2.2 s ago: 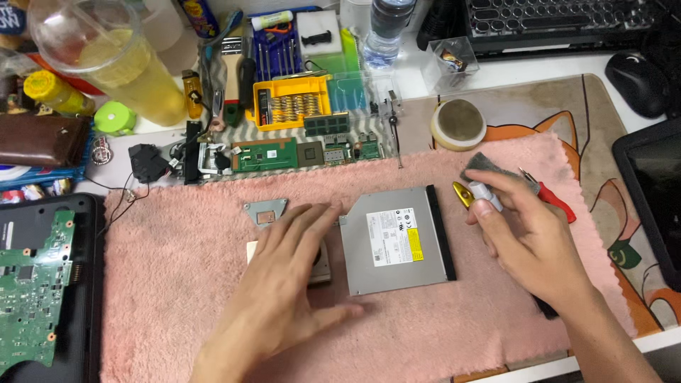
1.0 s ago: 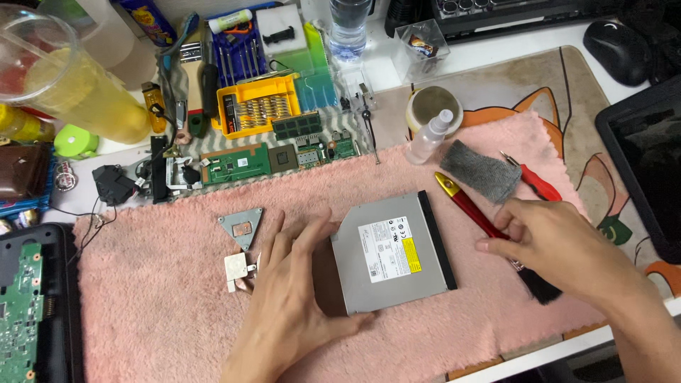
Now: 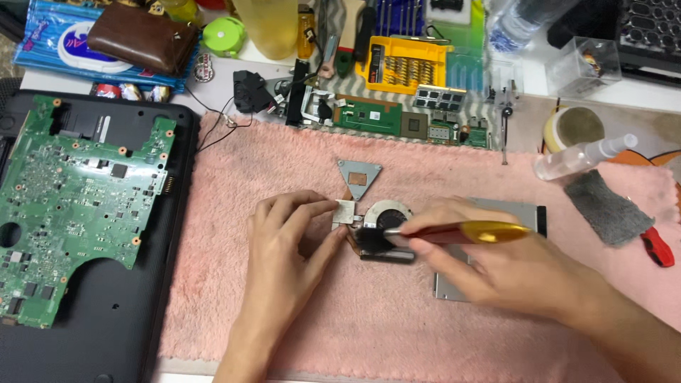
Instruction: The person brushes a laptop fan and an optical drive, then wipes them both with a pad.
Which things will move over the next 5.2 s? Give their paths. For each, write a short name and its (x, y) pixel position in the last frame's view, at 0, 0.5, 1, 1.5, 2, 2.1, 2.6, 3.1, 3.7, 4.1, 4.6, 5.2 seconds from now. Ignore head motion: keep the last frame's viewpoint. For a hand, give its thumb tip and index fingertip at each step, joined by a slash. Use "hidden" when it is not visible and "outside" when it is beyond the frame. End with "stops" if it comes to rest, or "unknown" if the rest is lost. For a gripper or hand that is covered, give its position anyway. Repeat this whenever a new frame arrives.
red and yellow paintbrush: (438, 234) (443, 288) (413, 341) (432, 336) (417, 328) (425, 337) (478, 337) (507, 336) (514, 256) (484, 227) (458, 229) (472, 224)
right hand: (419, 249)/(403, 235) (417, 279)/(406, 273) (408, 326)/(392, 317) (395, 329)/(393, 301) (395, 324)/(393, 308) (400, 323)/(396, 316) (437, 316)/(430, 299) (459, 321)/(454, 298) (474, 257)/(465, 252) (451, 232)/(447, 235) (433, 235)/(431, 239) (429, 227)/(422, 214)

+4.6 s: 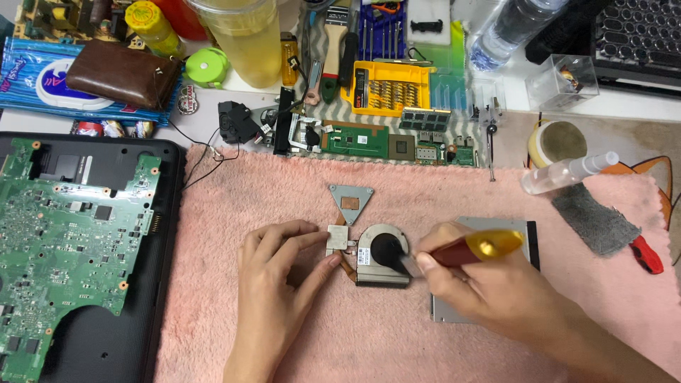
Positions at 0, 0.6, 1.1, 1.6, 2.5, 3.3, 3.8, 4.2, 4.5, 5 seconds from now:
red and yellow paintbrush: (449, 253) (463, 252) (451, 241) (442, 249) (432, 242) (430, 253) (431, 261) (452, 246) (443, 246) (435, 260)
right hand: (425, 262)/(423, 265) (420, 257)/(413, 243) (428, 247)/(429, 243) (415, 259)/(412, 258) (412, 242)/(411, 240) (393, 252)/(382, 247) (403, 259)/(396, 258) (424, 253)/(416, 251) (394, 249)/(386, 235) (383, 274)/(380, 271)

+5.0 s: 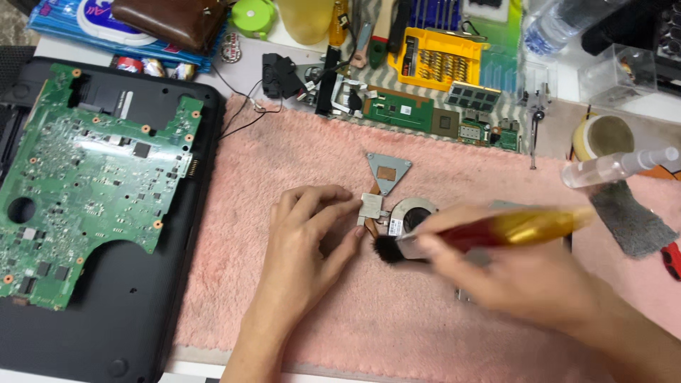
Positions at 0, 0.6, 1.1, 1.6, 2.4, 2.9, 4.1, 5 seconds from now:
laptop cooling fan with heatsink: (406, 220) (406, 220) (406, 220) (406, 220) (406, 220) (406, 220) (406, 220) (401, 274)
red and yellow paintbrush: (479, 234) (457, 252) (454, 228) (454, 184) (450, 179) (438, 161) (612, 198) (578, 210)
left hand: (364, 231)/(362, 203) (359, 231)/(359, 206) (359, 230)/(356, 200) (360, 230)/(356, 198) (362, 228)/(361, 201) (363, 228)/(362, 204) (379, 229)/(367, 198) (364, 247)/(377, 225)
right hand: (424, 242)/(417, 241) (408, 249)/(406, 255) (408, 227)/(402, 215) (413, 189)/(404, 189) (418, 189)/(423, 212) (409, 164)/(408, 181) (595, 182)/(581, 191) (551, 214)/(510, 207)

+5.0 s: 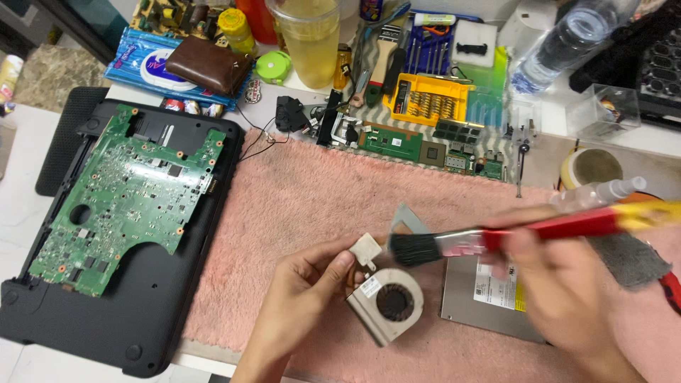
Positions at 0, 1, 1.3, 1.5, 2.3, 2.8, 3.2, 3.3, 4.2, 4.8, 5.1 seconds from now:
laptop cooling fan with heatsink: (387, 287) (398, 291) (411, 282) (404, 278) (388, 223) (402, 226) (406, 239) (388, 223) (363, 232) stops
red and yellow paintbrush: (543, 231) (545, 235) (513, 244) (516, 242) (474, 311) (474, 329) (528, 352) (597, 350) (394, 219) (584, 260) (545, 279)
left hand: (351, 258)/(366, 240) (366, 259)/(376, 241) (371, 260)/(381, 238) (368, 260)/(375, 237) (345, 238)/(346, 217) (364, 235)/(357, 214) (361, 242)/(350, 212) (352, 228)/(325, 194) (327, 259)/(320, 191) (331, 259)/(334, 180) (418, 311)/(431, 218)
right hand: (516, 233)/(485, 228) (500, 240)/(478, 233) (467, 246)/(447, 236) (475, 244)/(451, 236) (454, 303)/(443, 293) (451, 327)/(446, 313) (494, 340)/(477, 316) (538, 330)/(521, 304) (363, 221)/(361, 211) (517, 249)/(499, 249) (510, 270)/(500, 254)

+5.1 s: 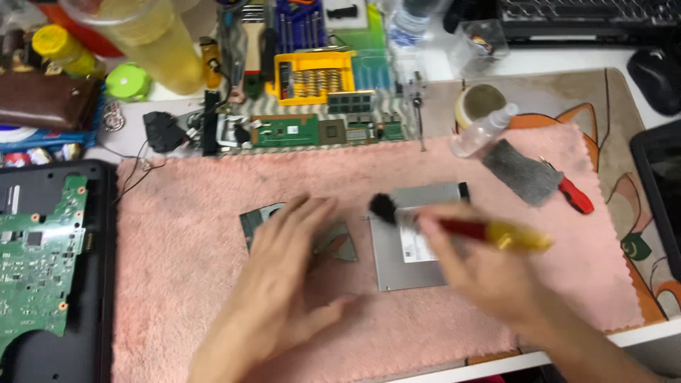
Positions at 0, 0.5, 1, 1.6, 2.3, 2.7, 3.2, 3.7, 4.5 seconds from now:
silver optical drive: (421, 236) (421, 236) (421, 236) (421, 236) (421, 236) (437, 240) (473, 246) (430, 246) (432, 242)
red and yellow paintbrush: (460, 227) (444, 295) (485, 279) (501, 244) (540, 238) (642, 267) (563, 231) (548, 236) (531, 234)
small clear spray bottle: (482, 132) (482, 132) (482, 132) (482, 132) (482, 132) (482, 132) (482, 132) (482, 132) (514, 242)
left hand: (355, 300)/(336, 204) (386, 303)/(378, 202) (386, 304)/(377, 201) (386, 304)/(381, 202) (409, 304)/(396, 188) (450, 306)/(465, 185) (489, 339)/(453, 139) (409, 314)/(400, 173) (414, 320)/(416, 180)
right hand: (427, 229)/(418, 215) (430, 297)/(445, 306) (463, 279)/(470, 299) (473, 243)/(477, 257) (502, 226)/(491, 208) (598, 262)/(591, 286) (542, 229)/(540, 218) (514, 221)/(527, 188) (505, 245)/(489, 220)

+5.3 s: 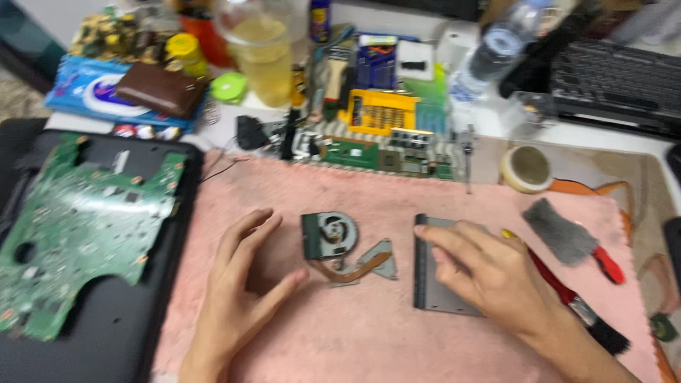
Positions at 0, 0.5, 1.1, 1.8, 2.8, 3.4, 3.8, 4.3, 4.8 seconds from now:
red and yellow paintbrush: (562, 289) (562, 289) (562, 289) (603, 303) (530, 241) (607, 279) (599, 289) (655, 332) (676, 358)
left hand: (301, 275)/(279, 219) (224, 243)/(224, 218) (335, 273)/(334, 234) (424, 329)/(443, 217) (428, 346)/(426, 227) (427, 348)/(425, 226) (428, 350)/(425, 225) (424, 350)/(425, 228) (420, 348)/(424, 228)
right hand: (434, 253)/(420, 234) (362, 231)/(353, 218) (520, 192)/(536, 164) (596, 323)/(610, 324) (489, 245)/(482, 236) (557, 273)/(559, 264) (552, 286)/(549, 279) (609, 317)/(608, 311) (618, 333)/(613, 327)

